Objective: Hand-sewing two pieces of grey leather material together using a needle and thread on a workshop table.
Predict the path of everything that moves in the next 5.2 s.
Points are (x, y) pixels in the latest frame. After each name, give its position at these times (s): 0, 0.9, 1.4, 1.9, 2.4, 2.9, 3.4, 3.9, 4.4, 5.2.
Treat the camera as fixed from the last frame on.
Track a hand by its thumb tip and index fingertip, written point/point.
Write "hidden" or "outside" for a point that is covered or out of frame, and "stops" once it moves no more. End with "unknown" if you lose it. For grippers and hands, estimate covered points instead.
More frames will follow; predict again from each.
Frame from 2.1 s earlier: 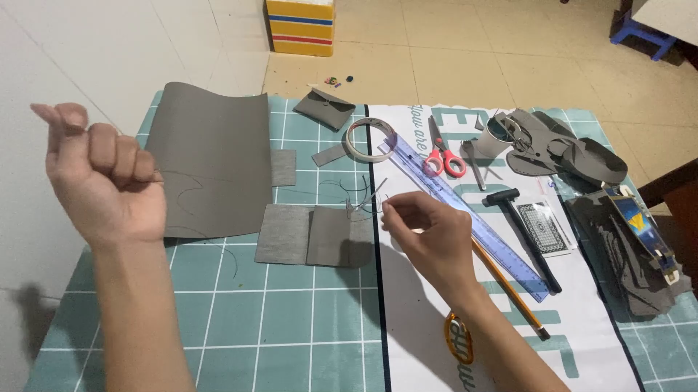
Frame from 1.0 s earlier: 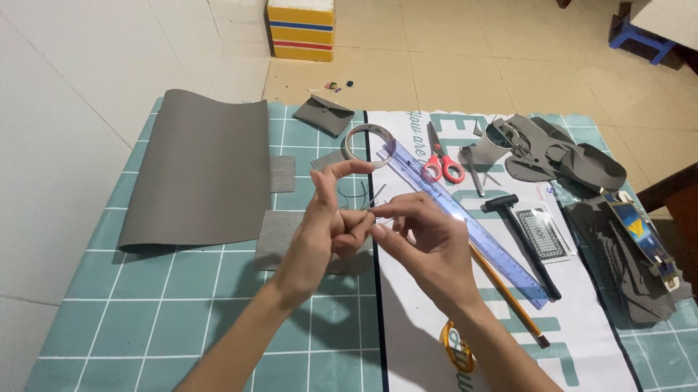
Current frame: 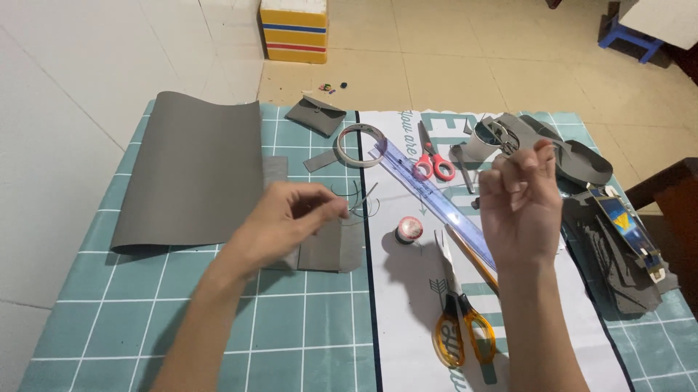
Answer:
long grey leather piece with rounded end: (292, 256) (292, 256) (292, 256) (292, 256) (287, 250) (285, 253) (293, 249) (297, 250) (362, 196) (362, 205)
small grey leather rectangle: (321, 247) (321, 247) (321, 247) (321, 247) (321, 247) (311, 238) (319, 235) (322, 238) (368, 170) (359, 189)
sewing needle with thread: (542, 147) (607, 139) (636, 140) hidden hidden hidden hidden hidden (386, 191) (392, 194)
left hand: (350, 205)/(348, 217) (287, 190)/(284, 196) (281, 196)/(283, 191) (288, 219)/(286, 198) (310, 234)/(308, 210) (311, 238)/(306, 212) (314, 236)/(308, 217) (315, 236)/(314, 220) (350, 187)/(341, 179) (370, 194)/(371, 213)
right hand: (547, 149)/(544, 135) (603, 147)/(602, 138) (625, 152)/(624, 144) (596, 218)/(591, 193) (365, 235)/(358, 217) (399, 202)/(398, 199) (360, 221)/(357, 216) (392, 186)/(401, 162) (383, 193)/(384, 188) (391, 196)/(387, 193)

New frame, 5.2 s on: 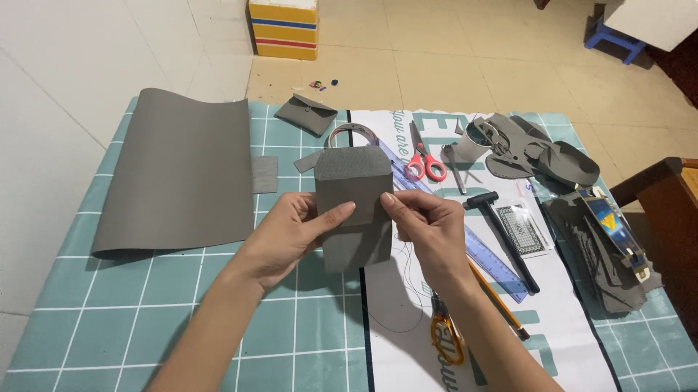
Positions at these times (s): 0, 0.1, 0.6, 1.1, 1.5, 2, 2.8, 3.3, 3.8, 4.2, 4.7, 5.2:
long grey leather piece with rounded end: (356, 212) (355, 214) (333, 208) (347, 242) (341, 224) (328, 218) (328, 209) (355, 208) (354, 247) (358, 236) (365, 228) (364, 229)
small grey leather rectangle: (354, 200) (354, 202) (327, 181) (353, 220) (381, 187) hidden hidden hidden (366, 183) stops
left hand: (363, 199)/(364, 218) (365, 197)/(362, 214) (326, 180)/(330, 194) (348, 231)/(335, 245) (324, 168)/(348, 206) (313, 173)/(324, 184) (330, 209)/(330, 188) (299, 164)/(278, 161) (379, 217)/(364, 230) (376, 217)/(365, 224) (367, 208)/(359, 205) (363, 209)/(352, 207)
right hand: (384, 199)/(379, 195) (384, 200)/(379, 194) (395, 213)/(388, 189) (370, 219)/(376, 202) (398, 197)/(406, 187) (357, 238)/(355, 244) (361, 235)/(350, 236) (388, 218)/(394, 204) (397, 199)/(386, 200) (390, 197)/(389, 194) (396, 197)/(398, 190) (397, 192)/(396, 187)

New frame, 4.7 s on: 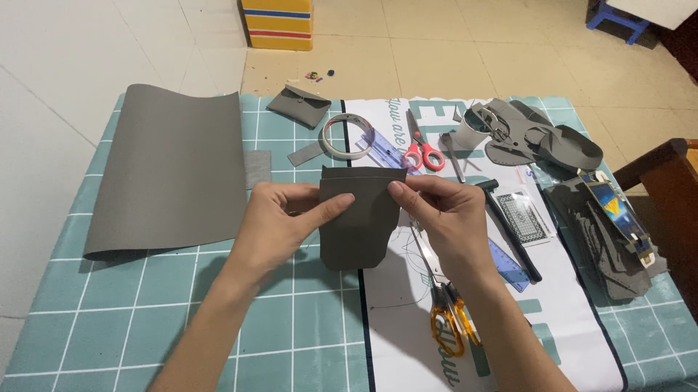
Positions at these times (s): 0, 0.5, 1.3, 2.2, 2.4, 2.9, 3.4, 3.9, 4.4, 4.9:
long grey leather piece with rounded end: (358, 222) (357, 222) (350, 238) (338, 216) (339, 218) (331, 230) (337, 219) (333, 220) (331, 225) (332, 226)
small grey leather rectangle: (363, 173) (360, 173) (346, 176) hidden hidden hidden hidden hidden hidden hidden
left hand: (359, 201)/(352, 198) (355, 202)/(345, 201) (361, 206)/(352, 197) (352, 200)/(337, 210) (353, 203)/(338, 214) (350, 229)/(332, 231) (358, 204)/(346, 205) (359, 199)/(344, 205) (354, 205)/(341, 208) (356, 208)/(343, 205)
right hand: (390, 188)/(393, 181) (392, 183)/(391, 178) (381, 195)/(382, 184) (367, 214)/(369, 198) (367, 211)/(366, 198) (365, 222)/(368, 213) (369, 208)/(370, 201) (368, 205)/(368, 199) (369, 207)/(370, 200) (367, 207)/(369, 204)

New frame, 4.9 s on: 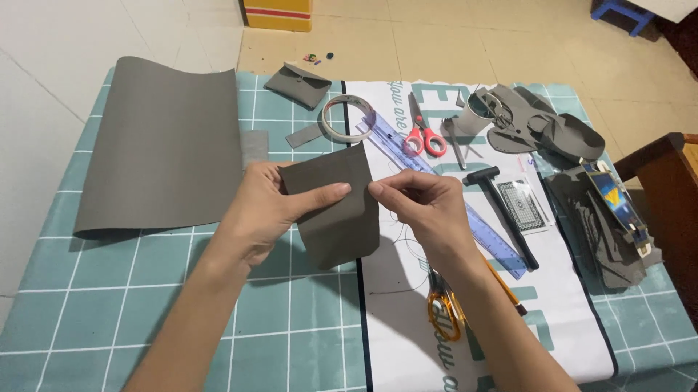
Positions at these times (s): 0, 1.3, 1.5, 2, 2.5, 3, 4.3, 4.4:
long grey leather piece with rounded end: (333, 209) (328, 208) (328, 211) (330, 215) (332, 212) (320, 196) stops
small grey leather rectangle: hidden hidden hidden (327, 155) (325, 158) hidden (306, 148) (310, 147)
sewing needle with thread: (371, 186) (366, 188) (366, 187) (366, 189) (366, 190) (369, 220) (368, 189) (366, 189)
left hand: (358, 191)/(345, 187) (347, 180)/(333, 184) (347, 179)/(335, 181) (355, 182)/(339, 184) (341, 189)/(325, 190) (336, 187)/(332, 165) (336, 176)/(296, 160) (343, 175)/(328, 171)
right hand: (368, 190)/(370, 188) (364, 188)/(363, 193) (362, 188)/(364, 190) (362, 190)/(365, 192) (364, 192)/(366, 194) (376, 261)/(381, 223) (379, 192)/(374, 175) (389, 199)/(366, 193)

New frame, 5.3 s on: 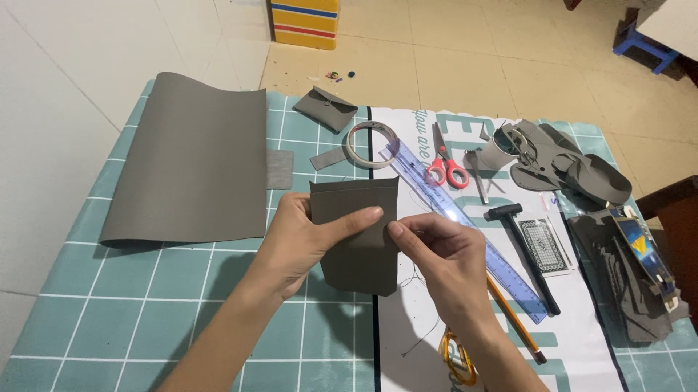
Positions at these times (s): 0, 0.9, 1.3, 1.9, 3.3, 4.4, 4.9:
small grey leather rectangle: (354, 184) (354, 181) (357, 177) (362, 172) (361, 173) (361, 176) (364, 179)
left hand: (378, 211)/(368, 218) (366, 199)/(366, 213) (371, 205)/(363, 209) (359, 191)/(367, 205) (370, 205)/(373, 206) (381, 208)/(371, 216) (394, 230)/(372, 229)
right hand: (393, 229)/(391, 232) (394, 228)/(391, 232) (394, 226)/(390, 227) (395, 220)/(392, 222) (396, 222)/(392, 222) (391, 219)/(388, 214) (393, 221)/(392, 216)

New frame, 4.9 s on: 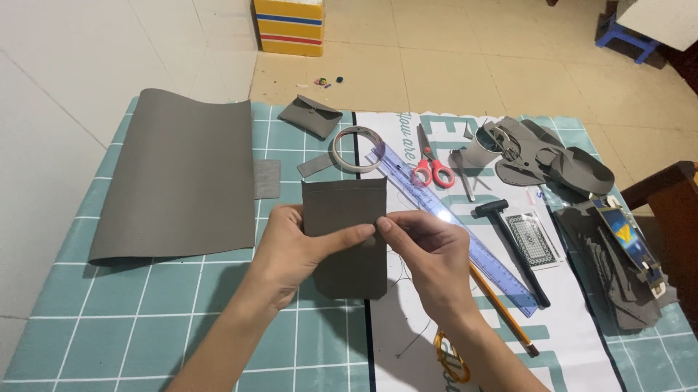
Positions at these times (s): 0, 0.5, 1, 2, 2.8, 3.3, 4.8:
long grey leather piece with rounded end: (347, 242) (331, 236) (341, 237) (339, 259) (341, 259) (343, 260) (339, 271)
small grey leather rectangle: (345, 184) (327, 177) (338, 183) (307, 194) (315, 190) (321, 190) (316, 207)
sewing needle with thread: (378, 221) (377, 219) (377, 226) (375, 242) (373, 243) (373, 243) (363, 262)
left hand: (376, 233)/(356, 233) (357, 225)/(340, 221) (369, 234)/(346, 229) (349, 237)/(351, 206) (350, 239)/(351, 205) (354, 241)/(354, 206) (359, 257)/(362, 242)
right hand: (376, 224)/(376, 219) (382, 224)/(380, 214) (376, 233)/(377, 228) (386, 252)/(381, 243) (385, 255)/(379, 242) (389, 252)/(386, 241) (383, 262)/(379, 259)

